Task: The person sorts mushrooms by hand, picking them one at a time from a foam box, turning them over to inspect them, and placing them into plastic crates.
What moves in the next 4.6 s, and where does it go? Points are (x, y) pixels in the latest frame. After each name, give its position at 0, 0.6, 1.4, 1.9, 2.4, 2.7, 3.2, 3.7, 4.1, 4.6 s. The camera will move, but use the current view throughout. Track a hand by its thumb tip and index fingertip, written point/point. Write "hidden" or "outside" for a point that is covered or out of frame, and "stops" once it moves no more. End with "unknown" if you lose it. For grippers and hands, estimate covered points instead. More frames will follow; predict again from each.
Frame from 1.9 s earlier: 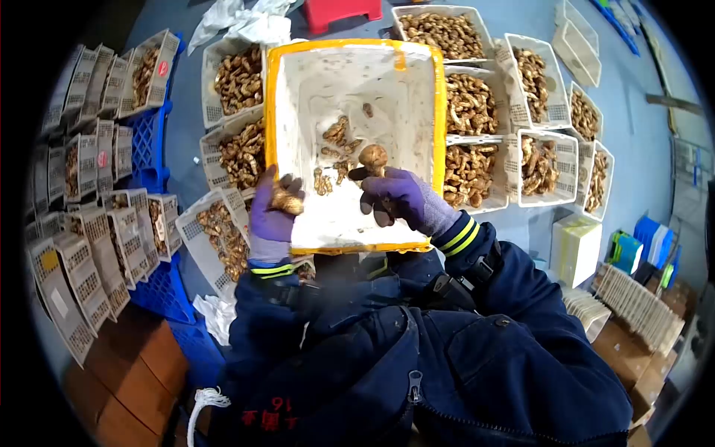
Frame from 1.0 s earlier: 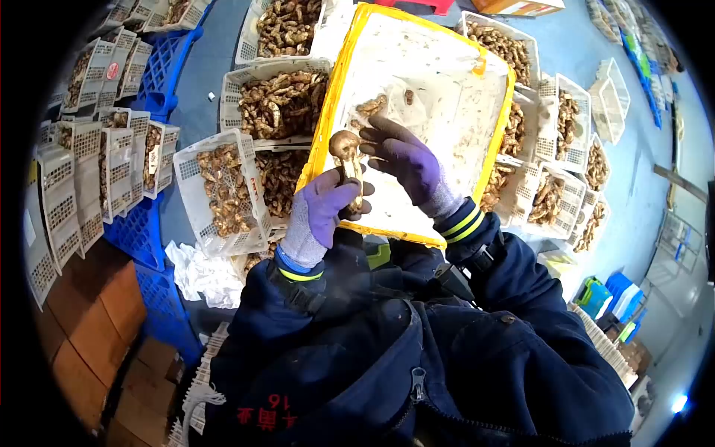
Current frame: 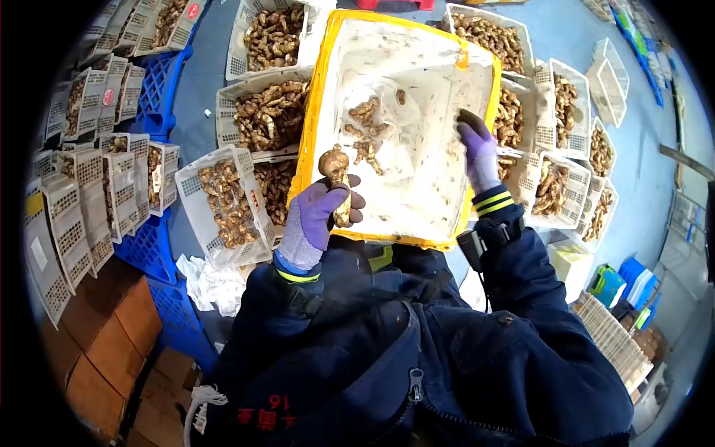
small reddish-brown mushroom: (401, 97) (401, 97) (399, 94) (405, 110) hidden hidden hidden (410, 138) (422, 169) (420, 188)
thick mushroom with pale cap: hidden hidden hidden hidden hidden hidden (366, 111) (380, 119) (381, 153) (391, 165)
left hand: (339, 186)/(352, 184) (241, 99)/(250, 96) (317, 157)/(294, 148) (312, 167)/(284, 162) (306, 180)/(286, 167) (308, 180)/(286, 163) (316, 156)/(293, 150) (359, 147)/(350, 112) (378, 162)/(384, 155) (388, 185)/(393, 166)
right hand: (460, 126)/(457, 113) (439, 159)/(435, 149) (402, 98)/(403, 89) (407, 104)/(412, 99) (366, 116)/(365, 102) (358, 116)/(365, 106) (367, 114)/(363, 106) (401, 116)/(368, 122) (414, 129)/(401, 122) (408, 166)/(385, 135)

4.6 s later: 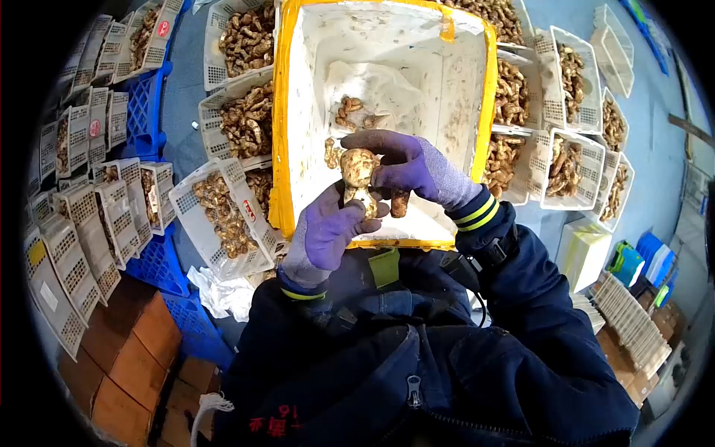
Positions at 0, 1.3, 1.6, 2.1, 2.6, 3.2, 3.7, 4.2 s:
small reddish-brown mushroom: (399, 202) (327, 180) (341, 180) (356, 189) (344, 186) (344, 192) (279, 195) (274, 177)
left hand: (355, 206)/(364, 177) (327, 197)/(333, 189) (326, 194)/(356, 210) (351, 200)/(368, 200) (353, 198)/(334, 175) (350, 206)/(345, 175) (290, 203)/(283, 171) (285, 183)/(281, 189)
right hand: (379, 178)/(348, 141) (342, 163)/(329, 143) (362, 185)/(337, 142) (375, 193)/(344, 163) (363, 188)/(352, 160) (352, 198)/(334, 179) (371, 113)/(367, 93) (352, 110)/(342, 98)

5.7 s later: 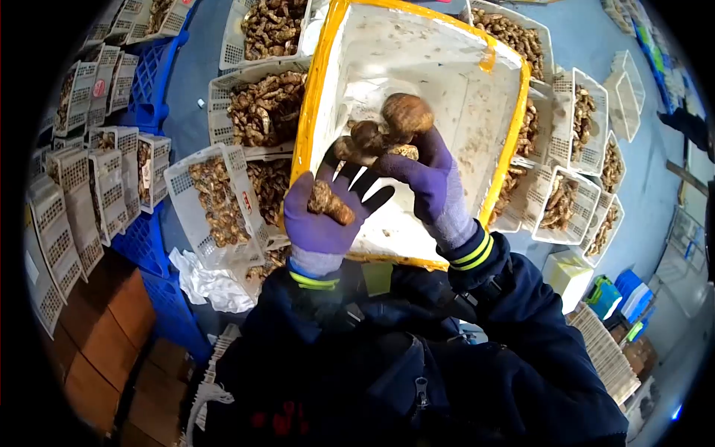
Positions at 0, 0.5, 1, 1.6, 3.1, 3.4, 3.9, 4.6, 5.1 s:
small reddish-brown mushroom: (330, 202) (388, 207) (420, 242) (402, 238) (270, 320) (266, 363) hidden hidden hidden
mushroom with large brown cap: (407, 118) (498, 157) (492, 171) (470, 204) (272, 279) (270, 337) hidden hidden hidden
mushroom with curved pale stem: (347, 150) (422, 214) (444, 221) (429, 222) (275, 309) (272, 356) hidden hidden hidden
dark-capped mushroom: (371, 139) (448, 187) hidden hidden hidden hidden hidden hidden hidden
left hand: (296, 172)/(340, 142) (399, 202)/(416, 162) (439, 211)/(450, 199) (407, 211)/(432, 187) (255, 309)/(262, 295) (253, 362)/(256, 350) (253, 328)/(260, 321) (307, 231)/(310, 220) (282, 191)/(289, 190)
right hand: (395, 157)/(391, 118) (458, 206)/(460, 178) (486, 203)/(473, 182) (476, 224)/(469, 232) (295, 286)/(302, 274) (280, 340)/(280, 331) (301, 306)/(289, 300) (438, 250)/(431, 228) (443, 203)/(436, 187)

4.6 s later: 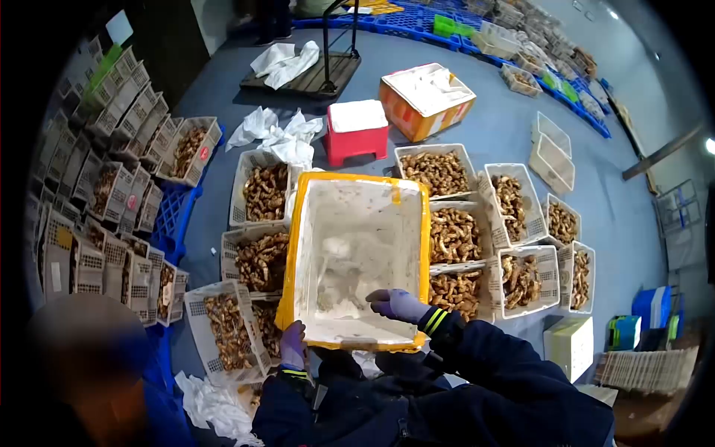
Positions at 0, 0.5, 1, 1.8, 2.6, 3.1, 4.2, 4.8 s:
mushroom with wide speckled cap: hidden hidden hidden hidden hidden hidden (326, 258) (349, 280)
mushroom with smooth brown cap: hidden hidden hidden hidden hidden hidden (344, 269) (387, 288)
mushroom with rough mottled cap: hidden hidden hidden hidden hidden hidden (343, 245) (389, 255)
left hand: (296, 326)/(298, 322) (278, 296)/(283, 297) (289, 308)/(282, 311) (285, 334)/(270, 320) (284, 344)/(264, 329) (283, 345)/(264, 331) (298, 284)/(289, 273) (352, 281)/(363, 290)
right hand: (371, 307)/(368, 299) (374, 285)/(371, 280) (369, 291)/(369, 289) (351, 305)/(358, 300) (349, 290)/(355, 286) (352, 274)/(351, 265) (340, 249)/(320, 250) (373, 267)/(359, 251)

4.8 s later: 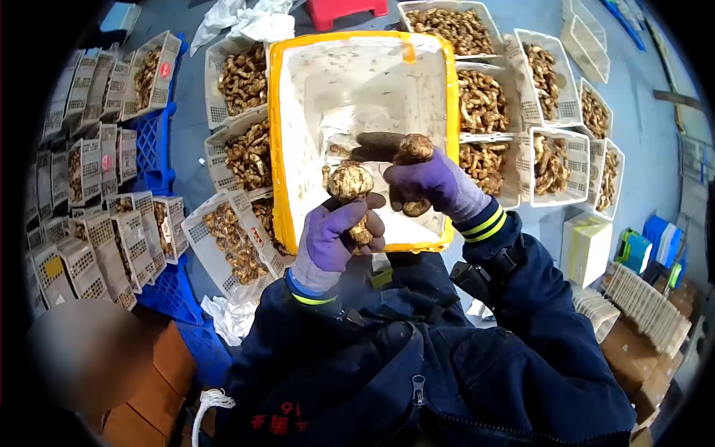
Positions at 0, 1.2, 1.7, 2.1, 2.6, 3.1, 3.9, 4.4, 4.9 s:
mushroom with wide speckled cap: (353, 196) (395, 211) (345, 203) (348, 204) (333, 206) (302, 221) (249, 302) (297, 310) (282, 266)
mushroom with smooth brown cap: (414, 206) (453, 208) (380, 207) (383, 216) (395, 190) (335, 217) (273, 297) (272, 307) (262, 303)
mushroom with rough mottled cap: (414, 151) (485, 166) (434, 185) (418, 203) (431, 194) (379, 202) (299, 256) (260, 268) (305, 229)
left hand: (357, 201)/(377, 205) (381, 218)/(412, 221) (359, 220)/(377, 207) (359, 225)/(377, 216) (332, 224)/(358, 216) (338, 245)/(338, 218) (270, 309)/(277, 296) (300, 326)/(298, 305) (268, 308)/(274, 269)
right hand: (391, 175)/(364, 145) (459, 190)/(441, 163) (403, 203)/(400, 182) (401, 232)/(395, 228) (412, 204)/(386, 193) (358, 230)/(350, 226) (296, 280)/(280, 261) (263, 294)/(249, 277) (289, 265)/(271, 233)

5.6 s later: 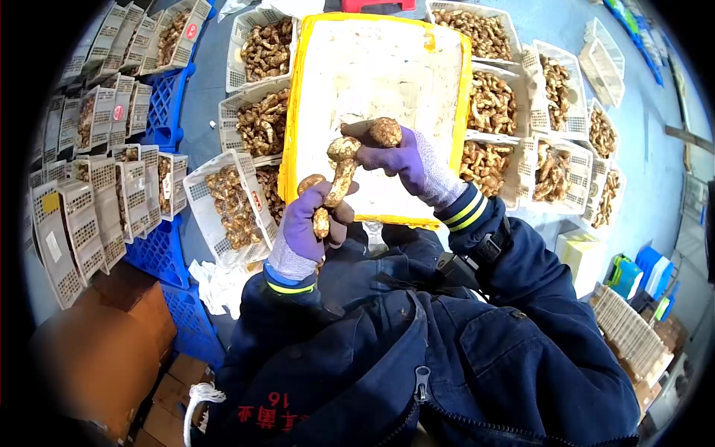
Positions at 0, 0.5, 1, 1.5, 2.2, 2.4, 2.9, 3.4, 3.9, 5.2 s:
mushroom with wide speckled cap: (342, 168) (295, 160) hidden hidden hidden hidden hidden hidden hidden hidden
mushroom with smooth brown cap: (316, 203) (289, 195) (294, 173) (320, 184) (237, 239) hidden hidden hidden hidden hidden
mushroom with rough mottled cap: (384, 134) (371, 137) (351, 142) (340, 145) (255, 246) (234, 243) hidden hidden hidden hidden
bunch of slender brown mushrooms: hidden hidden hidden hidden hidden hidden (346, 140) (346, 140) (353, 141) (346, 125)
left hand: (319, 184)/(342, 185) (288, 174)/(297, 174) (299, 170)/(314, 156) (322, 181)/(333, 173) (244, 239)/(250, 226) (235, 245)/(242, 226) (269, 274)/(271, 269) (270, 201)/(258, 193) (300, 187)/(274, 182) (301, 173)/(282, 165)
right hand: (359, 157)/(348, 136) (358, 151)/(362, 156) (349, 150)/(340, 146) (342, 154)/(322, 146) (311, 174)/(303, 170) (296, 180)/(289, 176) (315, 164)/(308, 164) (364, 140)/(367, 133) (354, 148)/(363, 146) (349, 128)/(332, 126)

